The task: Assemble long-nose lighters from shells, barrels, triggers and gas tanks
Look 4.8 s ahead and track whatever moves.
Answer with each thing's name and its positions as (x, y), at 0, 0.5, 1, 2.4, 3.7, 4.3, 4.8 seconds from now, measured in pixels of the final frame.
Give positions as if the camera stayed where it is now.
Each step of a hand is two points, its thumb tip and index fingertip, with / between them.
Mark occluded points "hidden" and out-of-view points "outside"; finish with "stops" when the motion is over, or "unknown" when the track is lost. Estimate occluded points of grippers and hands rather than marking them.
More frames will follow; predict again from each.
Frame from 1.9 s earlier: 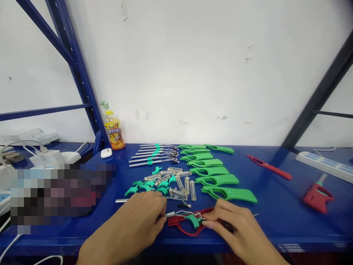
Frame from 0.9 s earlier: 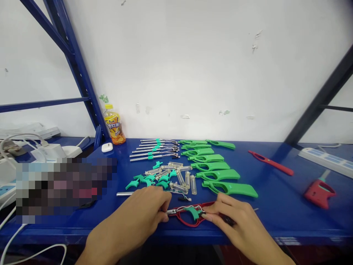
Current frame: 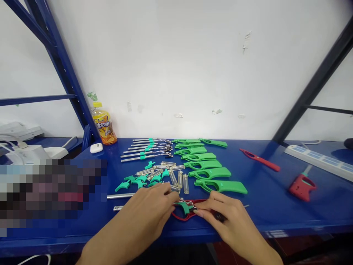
left hand: (169, 203)/(176, 209) (170, 204)/(183, 215) (171, 206)/(185, 216) (170, 211)/(183, 213) (167, 212)/(184, 214) (161, 205)/(170, 205) (157, 193)/(166, 199)
right hand: (197, 208)/(193, 212) (196, 210)/(196, 218) (196, 209)/(196, 216) (196, 211)/(195, 218) (197, 210)/(190, 213) (196, 211)/(189, 204) (197, 208)/(189, 205)

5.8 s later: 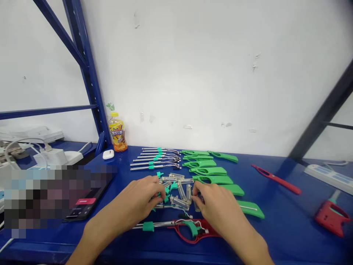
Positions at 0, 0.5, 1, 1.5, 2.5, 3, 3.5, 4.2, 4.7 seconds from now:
clear gas tank: (196, 202) (194, 198) (194, 189) (188, 180) (186, 182) (184, 184) (184, 187) (180, 184) (181, 185)
dark-handled screwdriver: (243, 207) (245, 212) (249, 213) (213, 191) (219, 191) (218, 193) (215, 195) stops
left hand: (158, 195)/(162, 203) (158, 198)/(163, 204) (163, 190)/(166, 197) (174, 180)/(179, 180) (180, 179)/(181, 181) (177, 178)/(180, 185) (181, 180)/(181, 181) (175, 173)/(174, 176) (178, 178)/(178, 182)
right hand: (198, 196)/(195, 194) (196, 197)/(198, 189) (197, 191)/(199, 195) (193, 185)/(189, 183) (190, 187)/(185, 183) (189, 187)/(183, 186) (186, 188)/(181, 189) stops

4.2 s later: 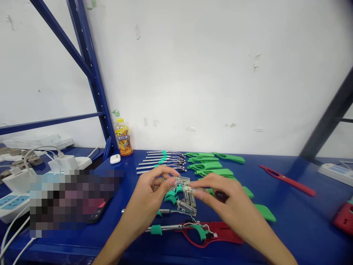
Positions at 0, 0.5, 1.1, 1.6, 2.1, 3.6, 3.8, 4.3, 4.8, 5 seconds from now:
clear gas tank: (186, 187) (187, 189) (185, 187) (185, 195) (185, 194) (186, 192) (182, 193) (201, 177) (219, 199) (220, 216)
dark-handled screwdriver: (222, 196) (220, 197) hidden hidden hidden (239, 198) (232, 195) (251, 189) (265, 202) (268, 210)
left hand: (181, 177)/(180, 180) (184, 182)/(184, 185) (184, 179)/(185, 181) (187, 183)/(189, 189) (187, 180)/(188, 191) (185, 181)/(180, 198) (183, 180)/(184, 195) (188, 192)/(195, 186) (183, 219)/(191, 222) (182, 219)/(189, 227)
right hand: (192, 191)/(187, 189) (192, 191)/(186, 190) (194, 195)/(184, 186) (195, 199)/(183, 188) (192, 198)/(180, 188) (203, 199)/(187, 196) (199, 197)/(184, 194) (201, 182)/(197, 175) (212, 210)/(225, 209) (218, 246)/(229, 226)

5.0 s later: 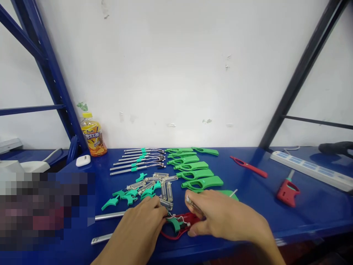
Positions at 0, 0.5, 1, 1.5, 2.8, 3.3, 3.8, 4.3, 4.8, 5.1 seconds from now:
clear gas tank: (193, 206) (190, 209) (192, 198) (184, 195) (184, 198) (182, 217) (187, 245) (201, 229) (202, 235) (206, 199)
dark-handled screwdriver: (232, 194) (230, 197) (233, 193) (220, 188) (218, 189) (222, 195) (223, 203) (224, 202) (226, 205) (220, 210)
left hand: (157, 215)/(165, 221) (156, 215)/(163, 223) (153, 218)/(167, 219) (155, 219)/(171, 219) (152, 217)/(169, 218) (150, 217)/(168, 218) (150, 219)/(166, 224) (161, 218)/(169, 225) (170, 210)/(170, 220) (171, 206)/(173, 213)
right hand: (190, 234)/(200, 214) (189, 235)/(198, 219) (192, 214)/(198, 207) (187, 216)/(185, 208) (186, 216)/(186, 210) (182, 213)/(182, 218) (182, 214)/(185, 230) (183, 212)/(193, 231) (186, 214)/(195, 232) (202, 200)/(195, 200)

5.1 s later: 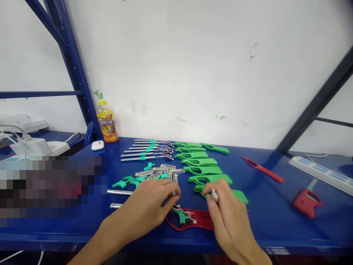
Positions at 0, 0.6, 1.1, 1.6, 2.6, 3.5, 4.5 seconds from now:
clear gas tank: (215, 196) (197, 201) (195, 200) (194, 199) (194, 202) (195, 199) (197, 199)
dark-handled screwdriver: (228, 209) (214, 216) hidden hidden hidden hidden hidden
left hand: (177, 198)/(178, 205) (181, 200)/(185, 206) (182, 200)/(182, 210) (182, 200)/(183, 209) (181, 199)/(183, 209) (181, 196)/(184, 205) (186, 197)/(188, 203)
right hand: (210, 197)/(202, 195) (196, 205)/(190, 193) (195, 202)/(188, 193) (197, 200)/(189, 192) (200, 202)/(189, 197) (204, 199)/(190, 196) (201, 198)/(193, 194)

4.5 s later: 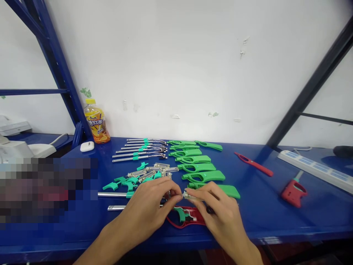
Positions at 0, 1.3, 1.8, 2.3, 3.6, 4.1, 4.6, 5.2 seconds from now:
clear gas tank: (190, 197) (189, 199) (198, 203) (197, 202) (198, 210) stops
dark-handled screwdriver: hidden (210, 210) (218, 215) (214, 213) (218, 218) (219, 218) (220, 220) (221, 217)
left hand: (179, 195)/(180, 201) (172, 193)/(177, 200) (156, 207)/(161, 213) (159, 208)/(162, 216) (163, 205)/(168, 215) (163, 204)/(166, 215) (160, 205)/(167, 216) (160, 206)/(169, 214)
right hand: (194, 195)/(185, 191) (191, 199)/(184, 193) (196, 205)/(192, 201) (193, 205)/(189, 200) (195, 211)/(189, 209) (195, 212)/(189, 213) (197, 212)/(189, 211) (194, 213)/(192, 214)

